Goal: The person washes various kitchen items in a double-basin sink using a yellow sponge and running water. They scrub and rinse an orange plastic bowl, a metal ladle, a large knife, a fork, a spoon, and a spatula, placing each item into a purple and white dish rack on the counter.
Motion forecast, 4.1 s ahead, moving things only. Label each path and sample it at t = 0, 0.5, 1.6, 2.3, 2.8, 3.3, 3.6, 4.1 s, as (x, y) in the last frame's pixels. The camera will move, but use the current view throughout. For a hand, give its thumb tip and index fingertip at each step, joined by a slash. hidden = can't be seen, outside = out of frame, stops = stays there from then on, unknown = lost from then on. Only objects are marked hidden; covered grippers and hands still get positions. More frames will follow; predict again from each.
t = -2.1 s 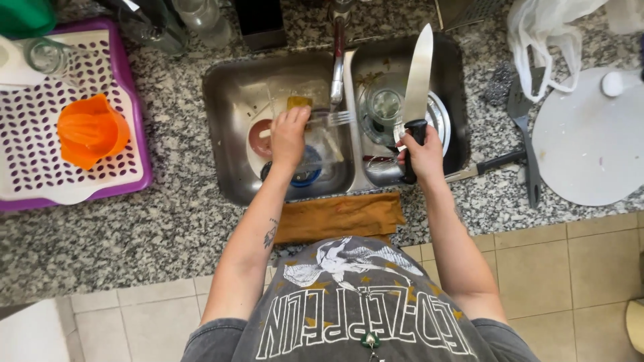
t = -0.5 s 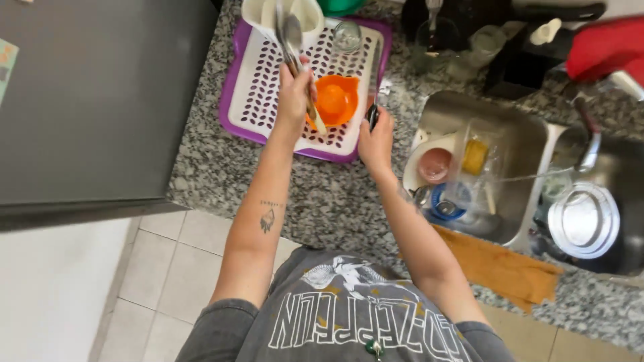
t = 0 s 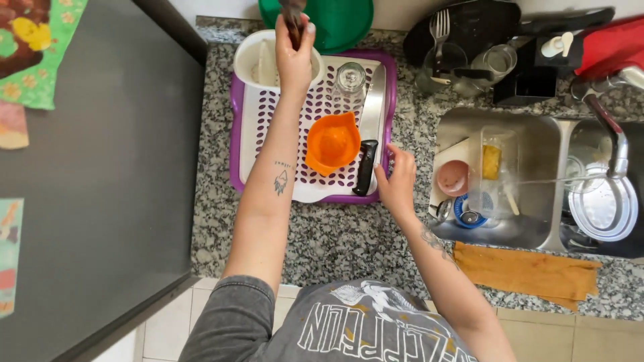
bunch of cutlery: (294, 18) (312, 64) stops
yellow sponge: (491, 162) (491, 162) (491, 162) (491, 162) (495, 171) (545, 169) (533, 177) (567, 198)
cream-handled utensil: (510, 195) (510, 195) (510, 195) (509, 189) (507, 184) (519, 192) (526, 197) (541, 176)
left hand: (308, 25)/(305, 20) (300, 17)/outside (497, 206)/(493, 195) (516, 197)/(513, 197) (519, 196)/(508, 204) (567, 201)/(554, 207) (541, 208)/(534, 216) (564, 193)/(556, 178)
right hand: (379, 164)/(388, 145) (405, 170)/(412, 154) (631, 233)/(635, 223) (547, 181)/(536, 175) (495, 166)/(495, 161) (574, 148)/(553, 158) (541, 152)/(534, 164) (564, 176)/(569, 182)

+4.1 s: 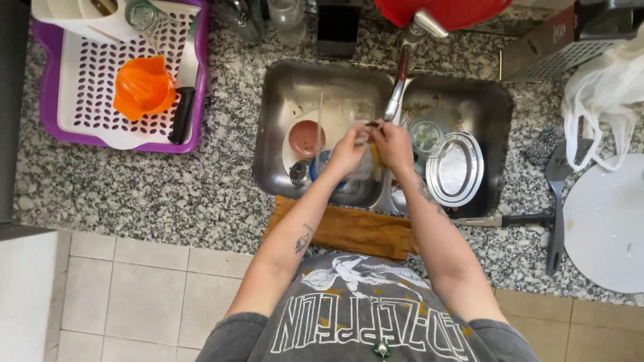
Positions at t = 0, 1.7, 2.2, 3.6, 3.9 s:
yellow sponge: (376, 153) (431, 160) (442, 170) hidden (393, 131)
dark-handled metal utensil: hidden hidden (424, 170) (379, 130) (391, 129)
oval metal tray: (455, 169) (455, 169) (451, 188) (438, 190) (438, 190)
right hand: (368, 129)/(377, 136) (418, 165)/(422, 153) (436, 174)/(437, 167) (401, 104)/(382, 114) (402, 114)/(399, 117)

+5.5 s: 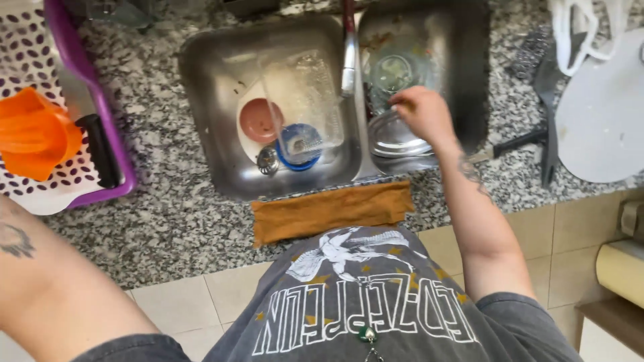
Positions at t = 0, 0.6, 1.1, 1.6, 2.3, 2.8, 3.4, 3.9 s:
yellow sponge: hidden hidden hidden hidden (328, 106) (338, 108) (320, 111) (409, 85)
fork with dark red handle: hidden (372, 100) (376, 112) (320, 146) (322, 122) (317, 121) (312, 119) (331, 113)
right hand: (394, 106)/(391, 100) (381, 121)/(385, 123) (379, 131)/(384, 127) (336, 120)/(332, 121) (325, 61)/(332, 84) (333, 77)/(333, 85) (331, 88)/(324, 96) (421, 71)/(422, 60)

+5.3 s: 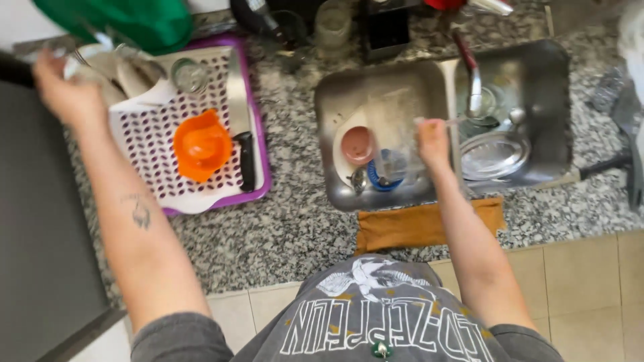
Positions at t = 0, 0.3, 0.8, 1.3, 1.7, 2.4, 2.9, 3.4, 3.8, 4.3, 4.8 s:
yellow sponge: (431, 125) (415, 77) (389, 5) (459, 114) (453, 116) (500, 117) (532, 117) (449, 129) (442, 125) (434, 120) (452, 116)
spoon with brown handle: (516, 118) (516, 118) (516, 118) (516, 118) (516, 118) (516, 118) (526, 96) (443, 131) (441, 138) (445, 141) (433, 131)
left hand: (91, 71)/(49, 52) (241, 10)/outside outside (366, 143)/(381, 131) (375, 201)/(383, 197) (469, 170)/(479, 165) (507, 122)/(505, 118) (446, 144)/(442, 138) (444, 152)/(438, 147) (447, 148)/(441, 144) (429, 155)/(429, 143)
right hand: (421, 129)/(424, 123) (409, 75)/(408, 65) outside/(403, 3) (460, 115)/(471, 97) (454, 111)/(460, 97) (520, 128)/(520, 128) (528, 98)/(534, 100) (467, 104)/(443, 107) (457, 81)/(447, 103) (444, 92)/(433, 106) (463, 89)/(454, 92)

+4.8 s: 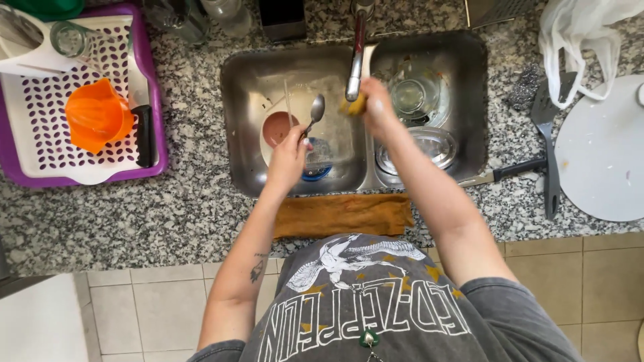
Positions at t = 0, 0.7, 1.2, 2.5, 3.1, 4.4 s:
yellow sponge: (354, 105) (376, 99) hidden (336, 112) (339, 103) (349, 110)
spoon with brown handle: (314, 116) (346, 117) (370, 93) (311, 108) (324, 107) (325, 94)
small black utensil: (418, 121) (418, 121) hidden (333, 110) (337, 114) (345, 105)
left hand: (305, 140)/(309, 128) (334, 125)/(323, 142) (367, 103)/(370, 91) (330, 116)/(324, 121) (334, 120)/(328, 121) (341, 105)/(333, 109)
right hand: (363, 76)/(357, 80) (383, 74)/(383, 91) (425, 117)/(431, 118) (340, 93)/(338, 99) (340, 77)/(340, 90) (362, 74)/(349, 88)

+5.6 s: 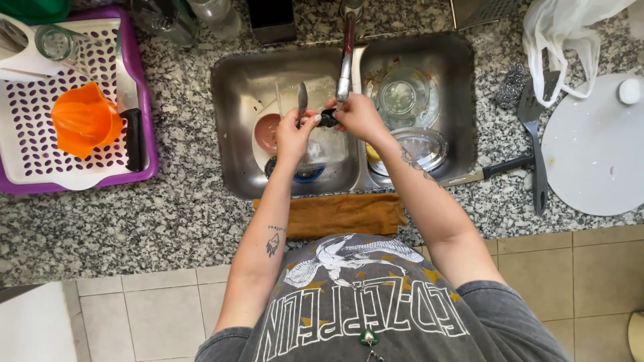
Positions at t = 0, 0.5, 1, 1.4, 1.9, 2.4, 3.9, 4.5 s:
spoon with brown handle: (302, 104) (336, 112) (322, 118) (310, 115) outside outside hidden hidden
small black utensil: (328, 118) (357, 115) (337, 109) (335, 111) (233, 118) outside hidden hidden
gray slotted spatula: (534, 139) (534, 139) (534, 139) (534, 139) hidden hidden (566, 150) (331, 127)
left hand: (320, 117)/(315, 113) (339, 113)/(343, 116) (327, 114)/(323, 103) (311, 118)/(309, 107) outside outside (369, 172)/(372, 166) (335, 134)/(345, 134)
right hand: (332, 113)/(334, 120) (362, 103)/(354, 97) (344, 98)/(333, 97) (335, 104)/(329, 93) (233, 120)/(222, 112) outside (559, 197)/(573, 190) (387, 149)/(383, 153)

